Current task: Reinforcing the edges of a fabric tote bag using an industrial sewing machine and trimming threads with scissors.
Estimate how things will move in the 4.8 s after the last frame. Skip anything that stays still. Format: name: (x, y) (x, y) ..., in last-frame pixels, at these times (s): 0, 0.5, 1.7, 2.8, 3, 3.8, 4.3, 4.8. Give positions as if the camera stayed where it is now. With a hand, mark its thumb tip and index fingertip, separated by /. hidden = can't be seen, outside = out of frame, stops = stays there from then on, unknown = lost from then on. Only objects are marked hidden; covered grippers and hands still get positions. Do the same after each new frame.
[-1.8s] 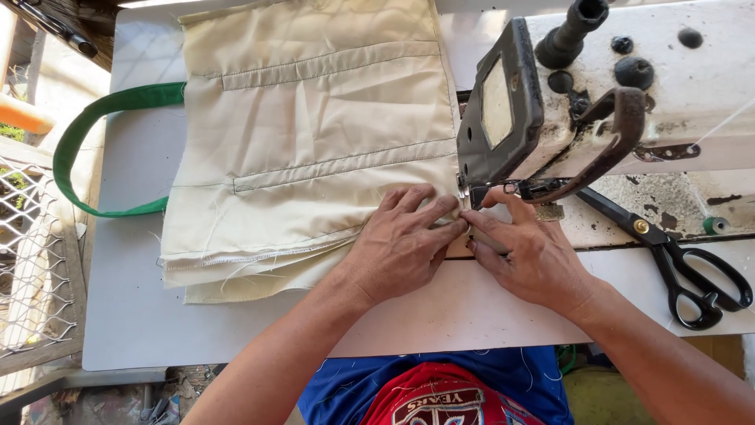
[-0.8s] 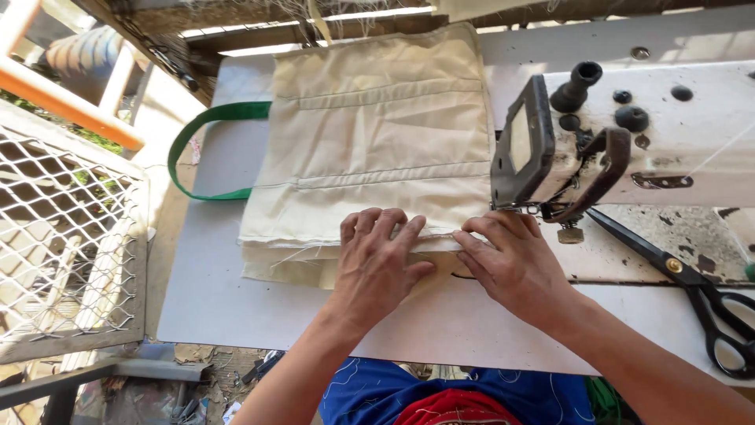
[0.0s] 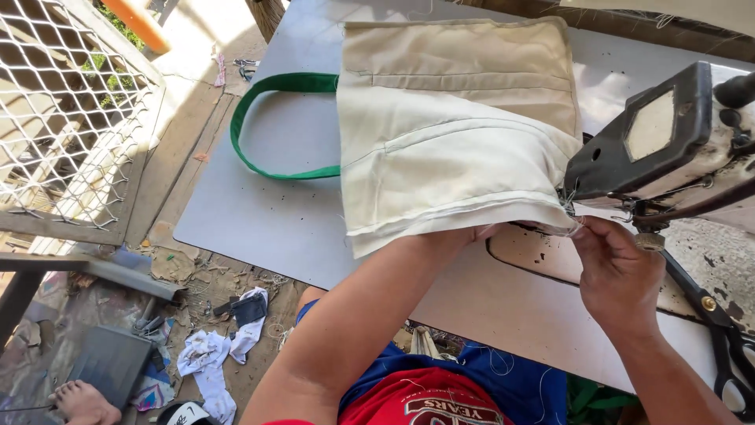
cream fabric tote bag with green handles: (454, 132) (441, 154) (445, 131) (446, 127) (445, 125) (443, 125) (438, 129) (432, 120)
left hand: (439, 239)/(436, 214) (399, 262)/(393, 214) (526, 222)/(513, 226) (523, 231)/(515, 238) (523, 227)/(516, 238) (537, 237)/(532, 234) (541, 234)/(527, 239) (525, 215)/(526, 201)
right hand: (577, 232)/(579, 218) (520, 262)/(519, 252) (534, 222)/(525, 202) (533, 228)/(526, 203) (530, 237)/(524, 209) (543, 239)/(529, 213) (543, 241)/(534, 229) (549, 230)/(549, 218)

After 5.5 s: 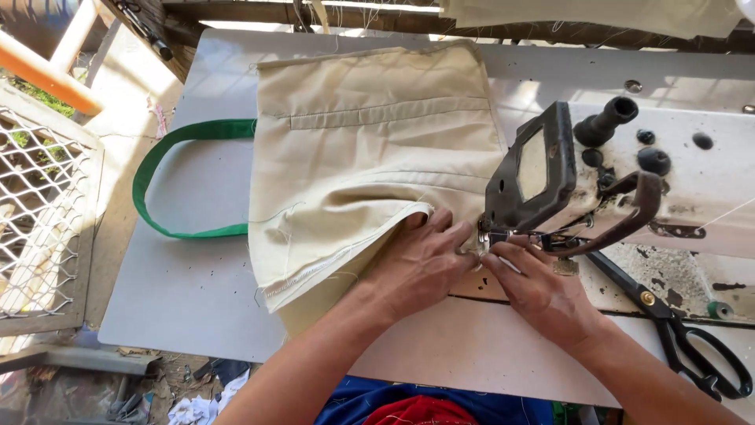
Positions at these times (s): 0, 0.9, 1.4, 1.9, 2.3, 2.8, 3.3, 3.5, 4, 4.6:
left hand: (453, 255)/(466, 266) (458, 256)/(469, 254) (454, 274)/(471, 242) (461, 276)/(479, 251) (457, 271)/(467, 261) (451, 265)/(465, 258) (458, 264)/(466, 252) (459, 260)/(471, 246) (464, 257)/(477, 243) (464, 262)/(479, 246)
right hand: (496, 263)/(485, 260) (495, 275)/(479, 259) (490, 281)/(480, 263) (490, 281)/(478, 258) (488, 284)/(476, 261) (490, 281)/(479, 252) (489, 279)/(475, 251) (483, 288)/(477, 249) (478, 295)/(481, 247) (475, 296)/(476, 248)

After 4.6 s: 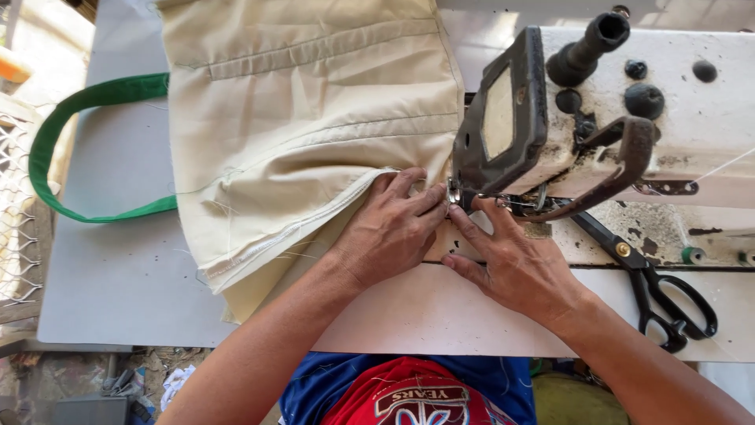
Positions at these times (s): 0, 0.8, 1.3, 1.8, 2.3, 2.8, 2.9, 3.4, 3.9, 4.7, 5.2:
cream fabric tote bag with green handles: (309, 118) (308, 124) (317, 116) (341, 161) (290, 216) (288, 230) (282, 225) stops
left hand: (434, 223)/(449, 206) (432, 220)/(444, 206) (404, 240)/(421, 219) (473, 167)/(458, 132) outside (437, 261)/(437, 236) (451, 259)/(441, 230) (427, 243)/(441, 225) (443, 244)/(437, 231) (435, 246)/(435, 250) (442, 242)/(427, 247)
right hand: (445, 260)/(446, 207) (434, 266)/(453, 208) (450, 242)/(449, 215) (454, 247)/(444, 244) (451, 259)/(439, 252) (455, 263)/(443, 245) (474, 243)/(463, 224) (471, 218)/(445, 208) (466, 230)/(439, 210) (449, 216)/(461, 218) (473, 219)/(449, 212)

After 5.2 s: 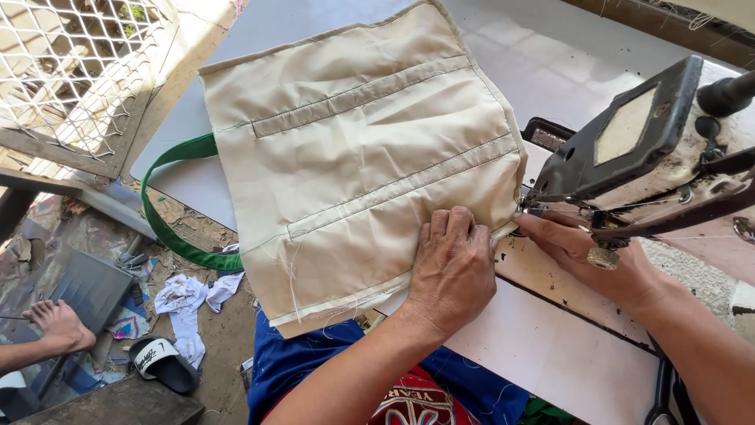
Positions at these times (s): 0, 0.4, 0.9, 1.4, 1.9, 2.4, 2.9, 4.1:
cream fabric tote bag with green handles: (363, 165) (365, 164) (365, 162) (364, 164) (353, 171) (343, 191) (339, 192) (352, 193)
left hand: (495, 240)/(478, 240) (489, 241)/(474, 242) (490, 242)/(472, 241) (471, 247)/(474, 247) (480, 250)/(482, 250) (504, 233)/(503, 222) (498, 236)/(501, 224) (494, 231)/(512, 221)
right hand: (531, 235)/(513, 218) (522, 234)/(514, 219) (530, 233)/(517, 219) (514, 220)/(528, 242) (506, 251)/(502, 238) stops

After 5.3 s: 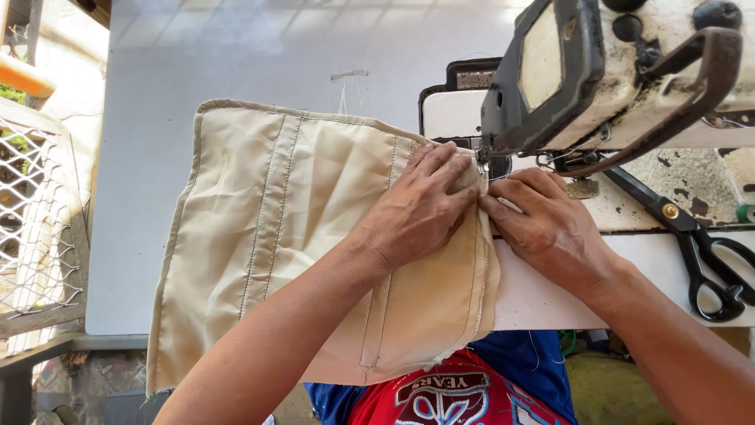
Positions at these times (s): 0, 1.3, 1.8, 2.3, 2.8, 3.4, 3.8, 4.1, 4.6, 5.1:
cream fabric tote bag with green handles: (321, 246) (305, 205) (305, 207) (304, 206) (303, 203) (301, 201) (305, 197) stops
left hand: (467, 205)/(478, 188) (463, 307)/(434, 249) (416, 276)/(413, 262) (419, 281)/(414, 279) (413, 281)/(410, 268) (414, 261)/(418, 260) (421, 255)/(415, 257) (437, 263)/(419, 256) (428, 259)/(417, 263) (422, 258)/(414, 272)
right hand: (490, 206)/(481, 201) (488, 192)/(481, 196) (468, 222)/(444, 216) (471, 292)/(441, 284) (473, 239)/(450, 230) (451, 234)/(435, 218) (458, 231)/(450, 219) (451, 230)/(450, 215) (451, 230)/(452, 220) (440, 220)/(460, 217)

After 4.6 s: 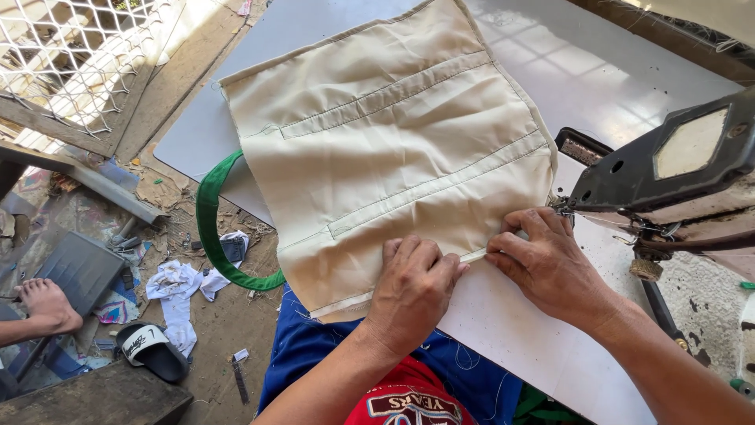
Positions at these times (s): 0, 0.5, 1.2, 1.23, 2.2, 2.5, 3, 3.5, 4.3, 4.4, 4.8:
cream fabric tote bag with green handles: (392, 156) (392, 160) (386, 161) (386, 162) (382, 238) (378, 240) (381, 235) (390, 234) stops
left hand: (466, 265)/(452, 264) (459, 262)/(443, 271) (437, 263)/(445, 266) (437, 263)/(445, 265) (520, 259)/(530, 239) (513, 252)/(516, 246) (509, 253)/(533, 247) (522, 257)/(544, 243) (511, 248)/(536, 240) (517, 247)/(529, 244) (511, 253)/(542, 247)
right hand: (491, 257)/(494, 250) (483, 245)/(500, 253) (485, 244)/(487, 241) (486, 242)/(486, 240) (508, 312)/(506, 290) (505, 313)/(503, 288) (507, 315)/(503, 292) (507, 314)/(508, 293) (516, 307)/(513, 285) (512, 307)/(513, 284) (516, 301)/(518, 283)

